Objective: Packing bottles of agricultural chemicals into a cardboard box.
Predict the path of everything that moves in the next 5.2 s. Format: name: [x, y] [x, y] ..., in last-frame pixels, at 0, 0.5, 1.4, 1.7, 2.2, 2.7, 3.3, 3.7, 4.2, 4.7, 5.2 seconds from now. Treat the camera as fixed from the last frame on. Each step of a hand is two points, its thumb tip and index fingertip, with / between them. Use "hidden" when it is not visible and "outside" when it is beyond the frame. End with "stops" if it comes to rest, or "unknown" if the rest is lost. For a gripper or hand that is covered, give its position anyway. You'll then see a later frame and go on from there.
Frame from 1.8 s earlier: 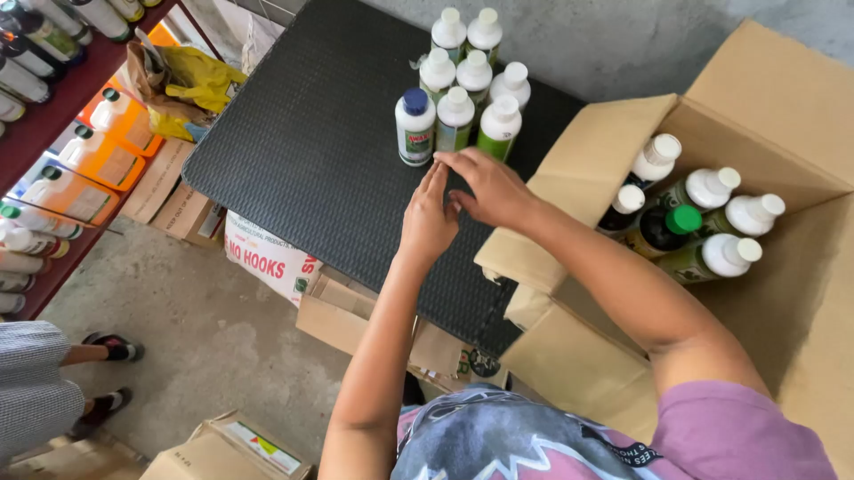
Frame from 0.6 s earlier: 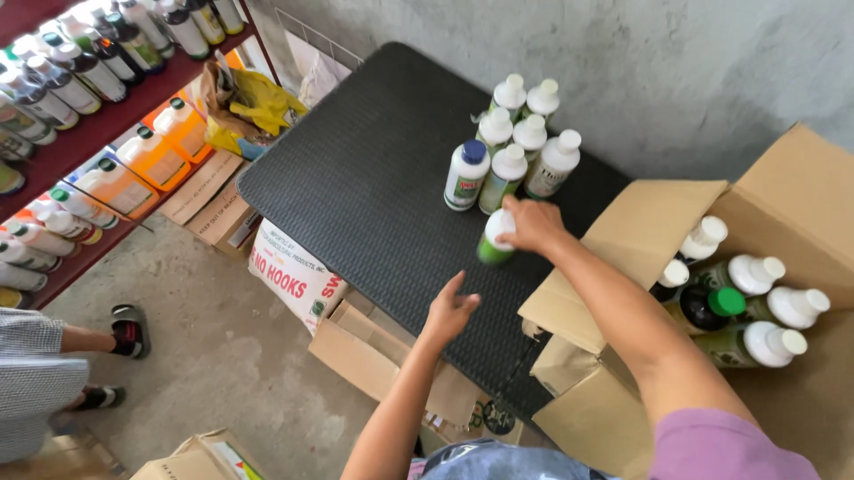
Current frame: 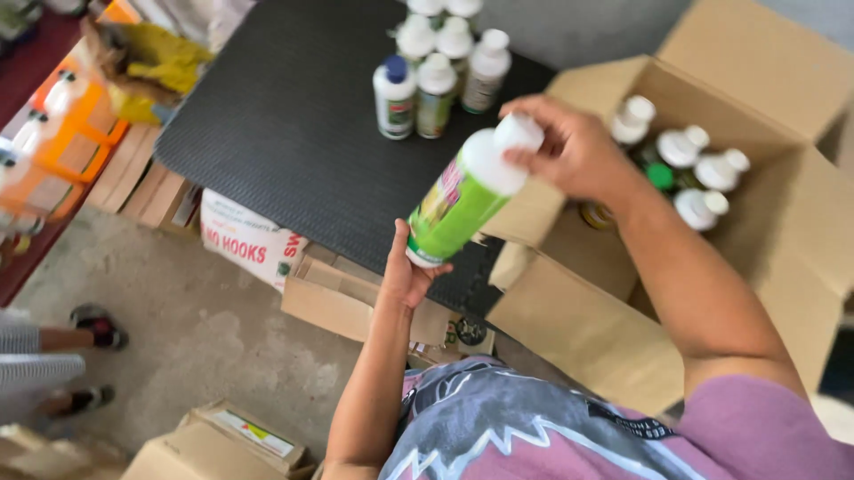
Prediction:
green-label Black Diamond bottle: [464, 197] [593, 218] [625, 238] [591, 245] [583, 254] [558, 252] [552, 243] [551, 230] [535, 224] [504, 199] [504, 199]
left hand: [398, 218]/[441, 218] [548, 275]/[508, 207] [605, 278]/[599, 218] [581, 249]/[578, 204] [564, 240]/[576, 225] [539, 245]/[557, 225] [542, 241]/[555, 212] [543, 238]/[556, 211] [525, 226]/[536, 204] [495, 192]/[509, 165] [386, 177]/[393, 151]
right hand: [507, 156]/[505, 116] [677, 142]/[659, 159] [632, 180]/[652, 181] [591, 209]/[603, 205] [574, 232]/[586, 215] [557, 256]/[569, 222] [548, 245]/[556, 212] [548, 234]/[553, 203] [538, 217]/[533, 187] [500, 169]/[486, 146] [386, 164]/[370, 135]

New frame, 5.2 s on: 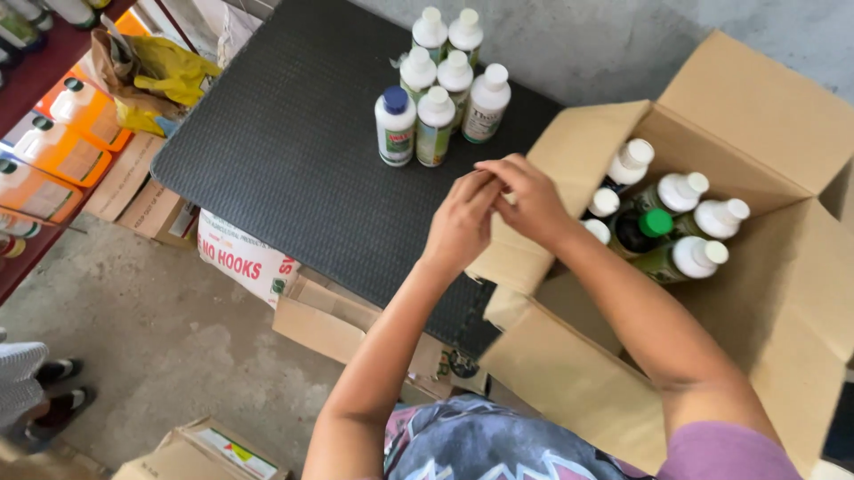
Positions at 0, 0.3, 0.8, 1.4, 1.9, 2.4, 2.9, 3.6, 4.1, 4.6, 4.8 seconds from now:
white Awardee bottle with blue cap: [395, 128] [395, 128] [386, 121] [398, 152] [433, 223] [526, 235] [614, 247] [629, 273] [612, 258] [601, 251] [598, 250]
left hand: [491, 208]/[506, 184] [405, 205]/[400, 169] [379, 220]/[365, 189] [394, 237]/[377, 211] [387, 234]/[397, 228] [486, 282]/[480, 254] [591, 328]/[563, 261] [585, 255]/[597, 216] [568, 233]/[595, 202] [568, 234]/[595, 201] [566, 227]/[593, 204]
right hand: [489, 193]/[480, 164] [400, 167]/[391, 132] [385, 129]/[379, 73] [391, 170]/[399, 128] [435, 217]/[456, 188] [577, 182]/[562, 181] [699, 178]/[661, 177] [628, 257]/[652, 236] [609, 255]/[629, 226] [603, 258]/[619, 218] [601, 259]/[611, 218]

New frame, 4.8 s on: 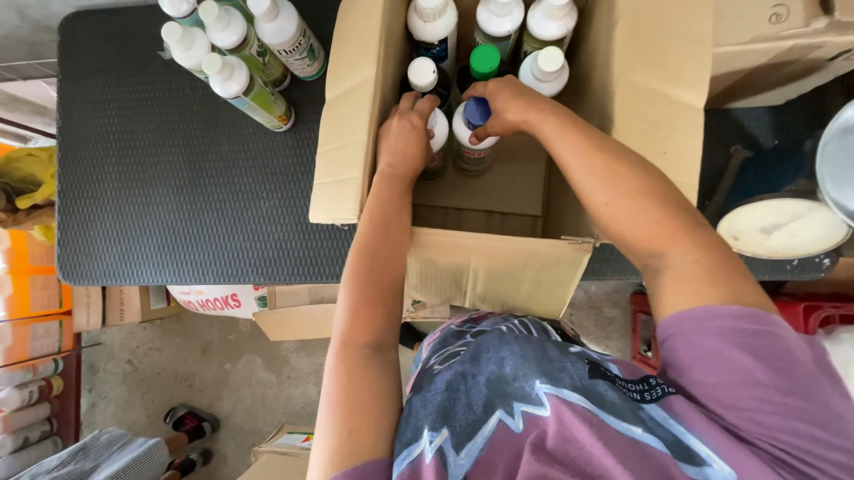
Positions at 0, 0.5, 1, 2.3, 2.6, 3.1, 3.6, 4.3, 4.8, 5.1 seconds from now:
white Awardee bottle with blue cap: [474, 136] [472, 140] [471, 143] [437, 145] stops
light green Treelizer bottle: [250, 93] [250, 93] [250, 93] [250, 93] [250, 93] [240, 97] [250, 94] [231, 182] [259, 205] [277, 202]
left hand: [428, 134]/[436, 98] [424, 136]/[438, 103] [425, 137]/[438, 102] [403, 114]/[401, 77] [314, 133]/[297, 99] [266, 184]/[243, 160] [283, 196]/[276, 183] [216, 225]/[216, 194] [279, 266]/[212, 241] [305, 268]/[230, 236]
right hand: [474, 146]/[466, 99] [474, 143]/[466, 101] [477, 144]/[460, 105] [418, 120]/[405, 80] [329, 134]/[309, 101] [231, 76]/[226, 29] [244, 91]/[256, 61] [255, 132]/[228, 82] [280, 108]/[270, 101] [276, 113]/[273, 107]

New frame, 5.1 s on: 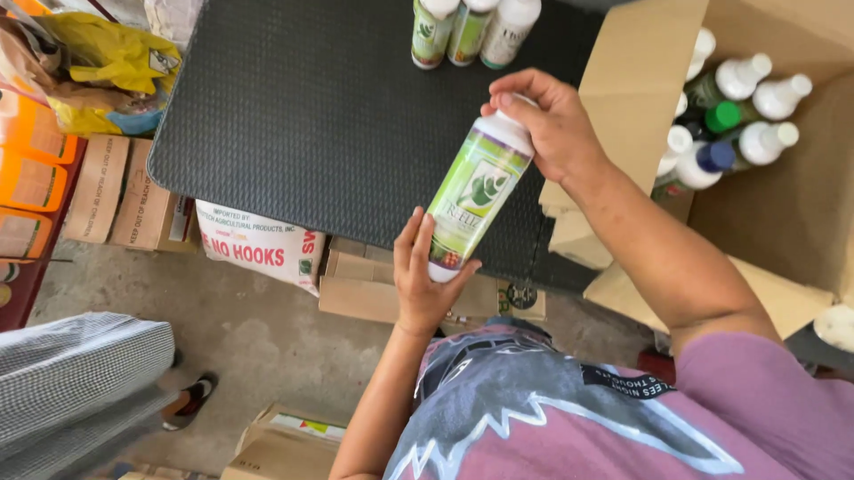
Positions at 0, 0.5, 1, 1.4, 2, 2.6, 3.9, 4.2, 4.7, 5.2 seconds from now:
light green Treelizer bottle: [478, 189] [537, 195] [712, 152] [810, 93] [679, 133] [672, 126] [679, 131] stops
light green Treelizer bottle with torn seal: [432, 29] [432, 29] [432, 29] [432, 29] [432, 29] [432, 29] [432, 29] [432, 29] [432, 29] [324, 6]
left hand: [476, 261]/[427, 218] [516, 265]/[474, 219] [630, 238]/[617, 186] [686, 170]/[676, 94] [612, 138]/[623, 83] [615, 135]/[625, 74] [660, 126]/[675, 71] [595, 119]/[595, 66] [415, 181]/[387, 152] [403, 190]/[375, 167]
right hand: [500, 100]/[496, 93] [560, 90]/[552, 74] [742, 44]/[708, 27] [800, 62]/[830, 20] [654, 140]/[657, 107] [668, 123]/[654, 96] [651, 127]/[649, 97] [596, 102]/[595, 65] [392, 131]/[360, 88] [345, 1]/outside

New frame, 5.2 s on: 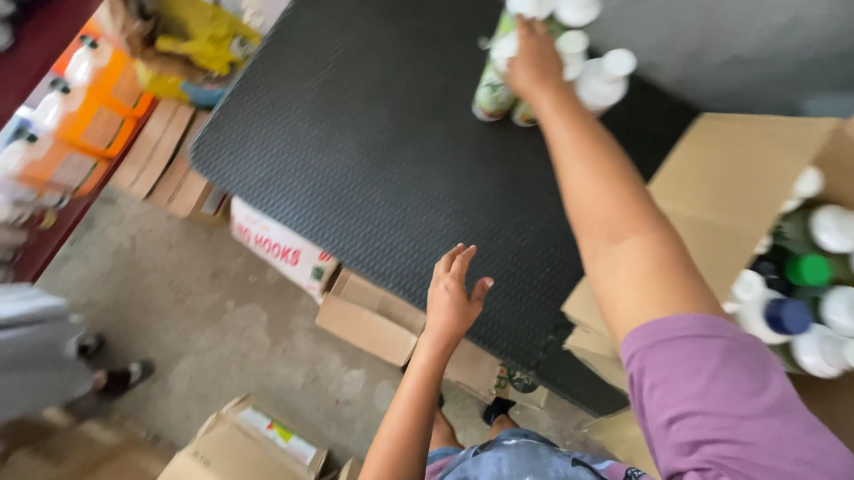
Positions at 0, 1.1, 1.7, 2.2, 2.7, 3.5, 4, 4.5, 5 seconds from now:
light green Treelizer bottle with torn seal: [498, 77] [572, 309] [741, 427] outside [749, 357] [668, 314] hidden hidden hidden
left hand: [486, 280]/[469, 246] [561, 368]/[536, 287] outside/[652, 406] outside/[815, 372] [706, 333]/[720, 282] [657, 333]/[680, 282] [665, 334]/[709, 303] [663, 342]/[700, 315] [663, 339]/[702, 308]
right hand: [512, 64]/[524, 12] [600, 306]/[590, 274] [832, 385]/[796, 316] outside [745, 347]/[781, 308] [643, 320]/[661, 279] [618, 330]/[615, 304] [623, 334]/[625, 319] [632, 322]/[637, 302]

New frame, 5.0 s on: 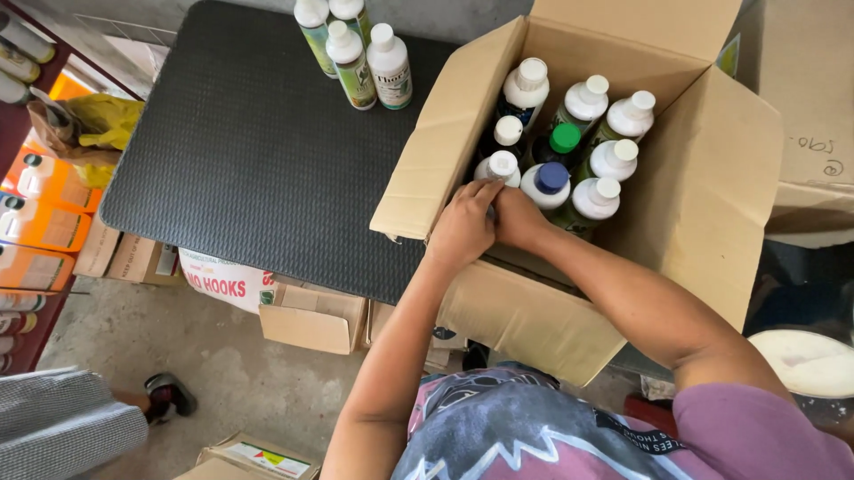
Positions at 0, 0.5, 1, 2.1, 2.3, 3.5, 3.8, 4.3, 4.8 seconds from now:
light green Treelizer bottle: [351, 65] [351, 65] [351, 65] [368, 55] [367, 70] [464, 204] [555, 185] [637, 167] [581, 155]
left hand: [484, 215]/[500, 180] [492, 217]/[504, 190] [430, 212]/[430, 185] [341, 191]/[331, 172] [342, 199]/[333, 183] [480, 270]/[441, 223] [542, 258]/[499, 200] [596, 239]/[565, 172] [570, 223]/[534, 176]
right hand: [488, 222]/[487, 205] [492, 220]/[485, 201] [435, 213]/[434, 187] [387, 53]/[374, 9] [384, 81]/[371, 58] [453, 87]/[474, 91] [551, 115]/[547, 65] [638, 141]/[631, 73] [570, 125]/[590, 55]

